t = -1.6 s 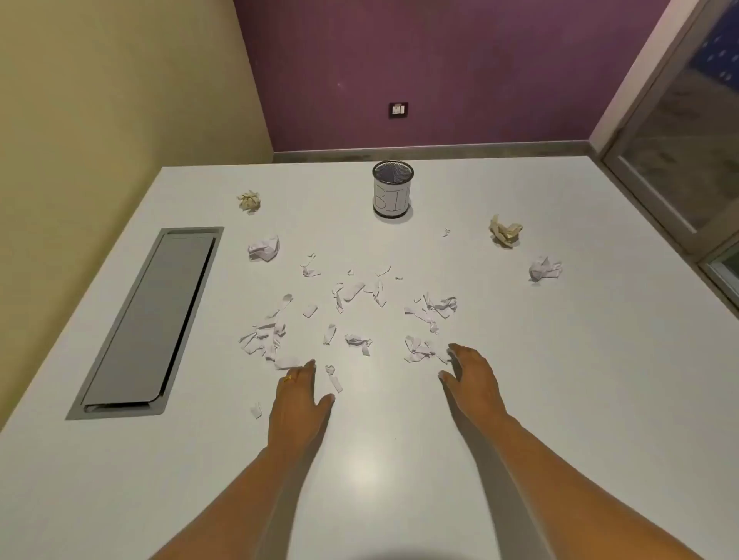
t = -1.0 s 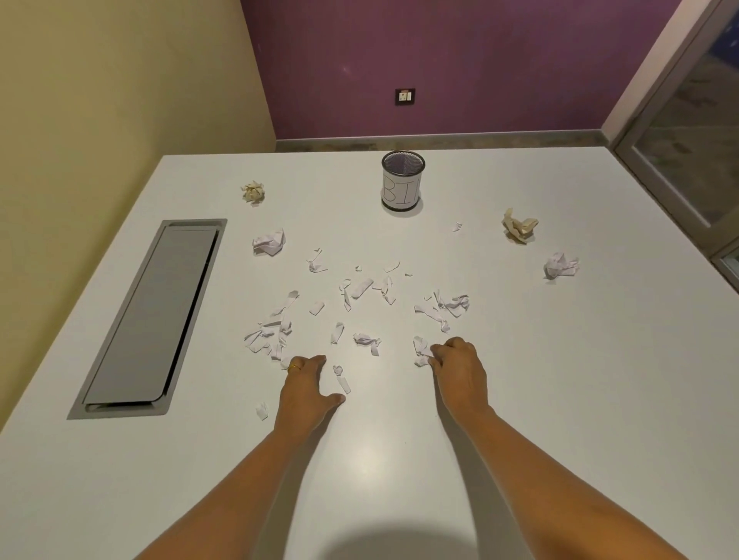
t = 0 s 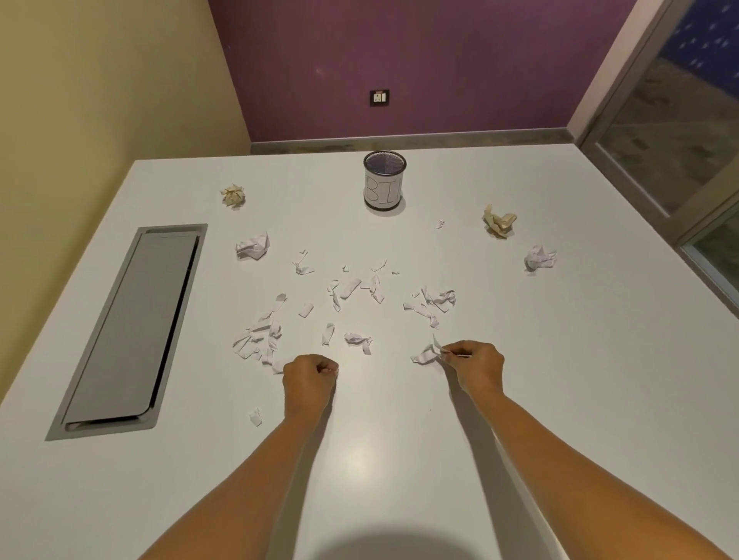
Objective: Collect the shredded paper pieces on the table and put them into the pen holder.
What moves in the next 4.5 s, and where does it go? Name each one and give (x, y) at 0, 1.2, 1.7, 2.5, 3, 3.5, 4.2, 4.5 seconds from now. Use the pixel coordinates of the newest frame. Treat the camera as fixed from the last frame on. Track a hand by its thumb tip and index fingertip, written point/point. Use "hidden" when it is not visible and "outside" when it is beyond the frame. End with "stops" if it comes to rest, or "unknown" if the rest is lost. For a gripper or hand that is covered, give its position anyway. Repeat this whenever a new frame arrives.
bunch of white paper shreds: (428, 353) (391, 158) hidden hidden hidden hidden hidden hidden
cluster of white paper shreds: (440, 300) (440, 300) (440, 300) (440, 300) (428, 310) (434, 317) (434, 279) (417, 203)
thin white paper sliver: hidden hidden hidden hidden hidden hidden (405, 285) (381, 209)
left hand: (324, 375)/(335, 373) (376, 156)/(374, 154) (363, 155)/(367, 156) (379, 279)/(382, 277) (410, 313)/(407, 294) (415, 314)/(414, 315) (393, 288)/(398, 291) (376, 215)/(375, 217)
right hand: (442, 353)/(444, 349) (402, 157)/(403, 156) (397, 151)/(398, 148) (436, 265)/(433, 259) (443, 308)/(437, 301) (444, 315)/(440, 316) (440, 281)/(438, 282) (416, 205)/(420, 207)

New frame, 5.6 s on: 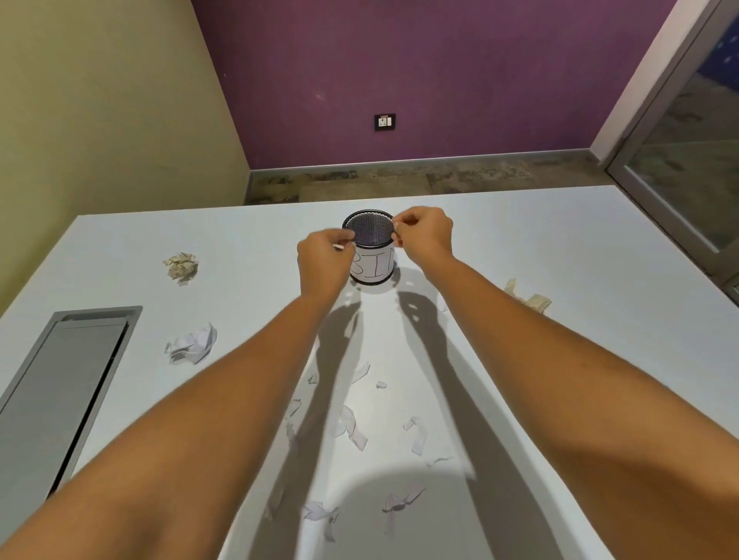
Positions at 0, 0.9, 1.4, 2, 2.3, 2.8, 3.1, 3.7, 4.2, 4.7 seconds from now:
curled white paper scrap: (416, 435) (416, 435) (411, 452) (367, 248) (367, 225) hidden hidden hidden hidden hidden
bent white paper shreds: (350, 427) (350, 427) (350, 427) (350, 427) (350, 427) (350, 427) (350, 427) (337, 411) (325, 397) hidden
left hand: (347, 245)/(350, 236) (289, 508)/(288, 475) (273, 490)/(245, 455) (260, 482)/(225, 454) stops
right hand: (402, 226)/(393, 227) (433, 460)/(409, 432) (428, 447)/(417, 444) (374, 254)/(371, 247) (375, 227)/(371, 221) (381, 249)/(374, 243) (371, 339)/(367, 332) (349, 443)/(345, 447) (335, 394)/(320, 388) (365, 242)/(353, 238)

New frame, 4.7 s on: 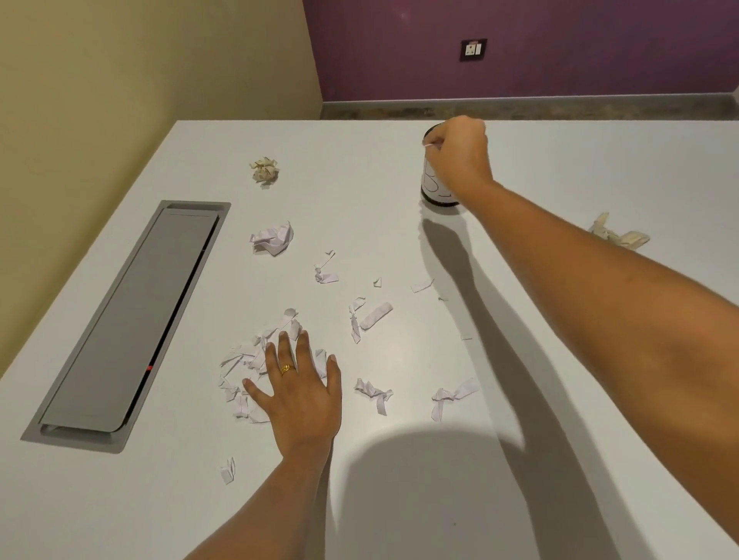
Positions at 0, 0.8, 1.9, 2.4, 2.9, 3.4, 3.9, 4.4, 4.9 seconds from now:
wide white paper strip: (375, 315) (375, 315) (371, 330) (383, 316) (441, 150) hidden hidden hidden hidden
tiny white paper bits: (442, 298) (442, 298) (442, 298) (442, 298) (442, 298) (442, 298) (442, 298) (455, 326) (468, 355)
right hand: (450, 147)/(436, 144) (461, 149)/(443, 141) (389, 333)/(381, 337) (400, 306)/(383, 306) (465, 141)/(446, 139) (454, 129)/(450, 127) (410, 222)/(398, 217) (415, 317)/(402, 298) (476, 363)/(458, 340)

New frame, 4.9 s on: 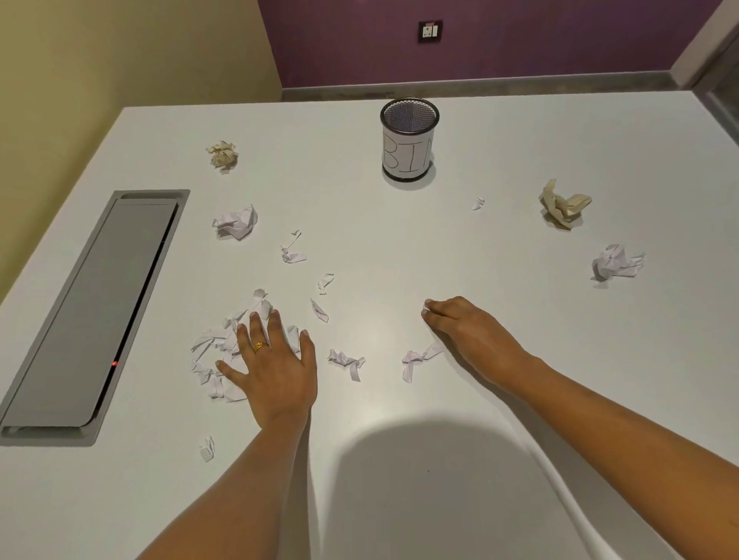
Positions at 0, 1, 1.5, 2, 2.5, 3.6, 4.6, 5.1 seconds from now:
forked white paper shred: (419, 358) (419, 358) (419, 358) (419, 358) (419, 358) (414, 356) (408, 116) hidden
twisted white paper shred: (348, 363) (348, 363) (348, 363) (348, 363) (348, 363) (348, 352) (375, 114) (410, 104)
left hand: (300, 334)/(271, 314) (301, 336)/(271, 315) (301, 336)/(271, 314) (300, 335)/(270, 313) (299, 334)/(271, 313) (342, 352)/(348, 342) (370, 111)/(371, 106) (401, 93)/(405, 85)
right hand: (441, 325)/(423, 306) (412, 134)/(397, 132) (433, 100)/(418, 91) (443, 176)/(429, 173) (407, 327)/(405, 321) (436, 367)/(421, 371) (411, 119)/(406, 103) (444, 230)/(435, 220)

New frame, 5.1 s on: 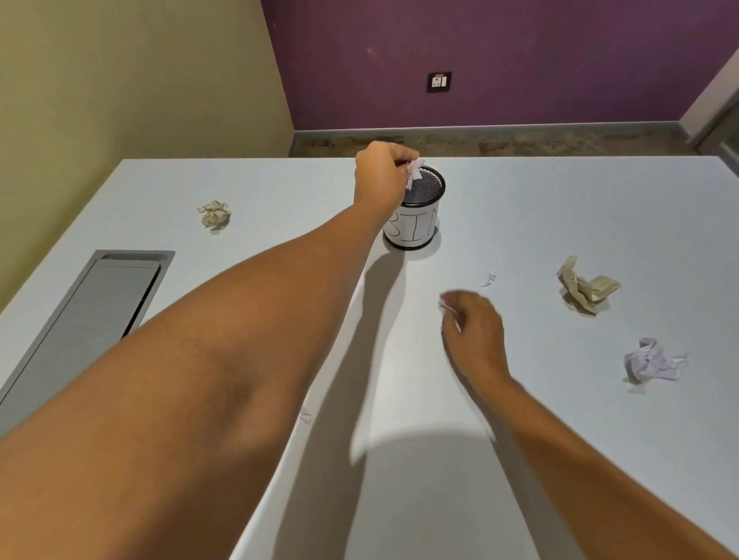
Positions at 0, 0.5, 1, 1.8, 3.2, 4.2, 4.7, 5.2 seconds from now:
twisted white paper shred: (415, 172) (457, 241) stops
pointed white paper scrap: (302, 410) (302, 410) (302, 410) (302, 410) hidden (300, 414) (309, 394) (391, 215)
left hand: (404, 165)/(409, 155) (404, 180)/(403, 149) (381, 208)/(393, 177) (318, 385)/(304, 363) (410, 174)/(404, 165) (310, 429)/(307, 392) (300, 385)/(298, 381) (387, 209)/(378, 215)
right hand: (451, 312)/(440, 299) (445, 346)/(441, 325) (444, 347)/(442, 326) (437, 352)/(442, 322) stops

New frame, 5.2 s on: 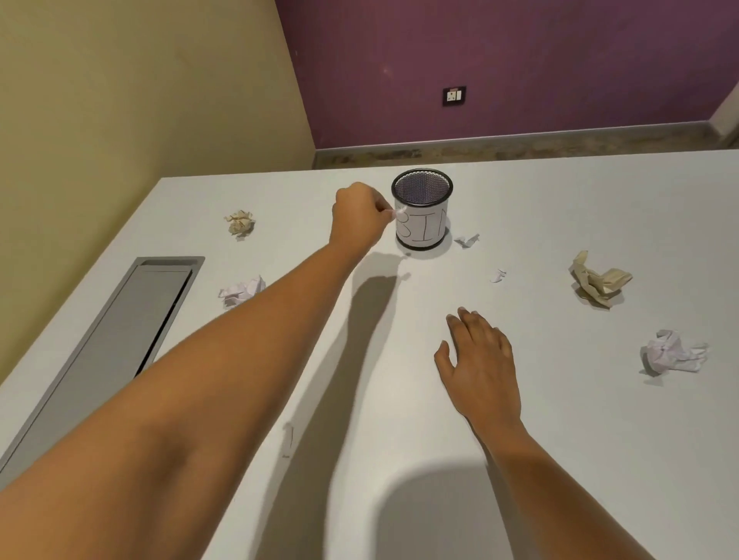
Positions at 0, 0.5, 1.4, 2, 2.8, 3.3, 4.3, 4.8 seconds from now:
small white paper scraps: (255, 374) (255, 374) (255, 374) (255, 374) (255, 374) (255, 374) (261, 380) (270, 366)
left hand: (395, 209)/(387, 215) (398, 184)/(393, 177) (292, 328)/(310, 312) (314, 290)/(325, 290) (417, 176)/(425, 179) (365, 239)/(375, 225) (256, 393)/(268, 385) (260, 364)/(266, 361)

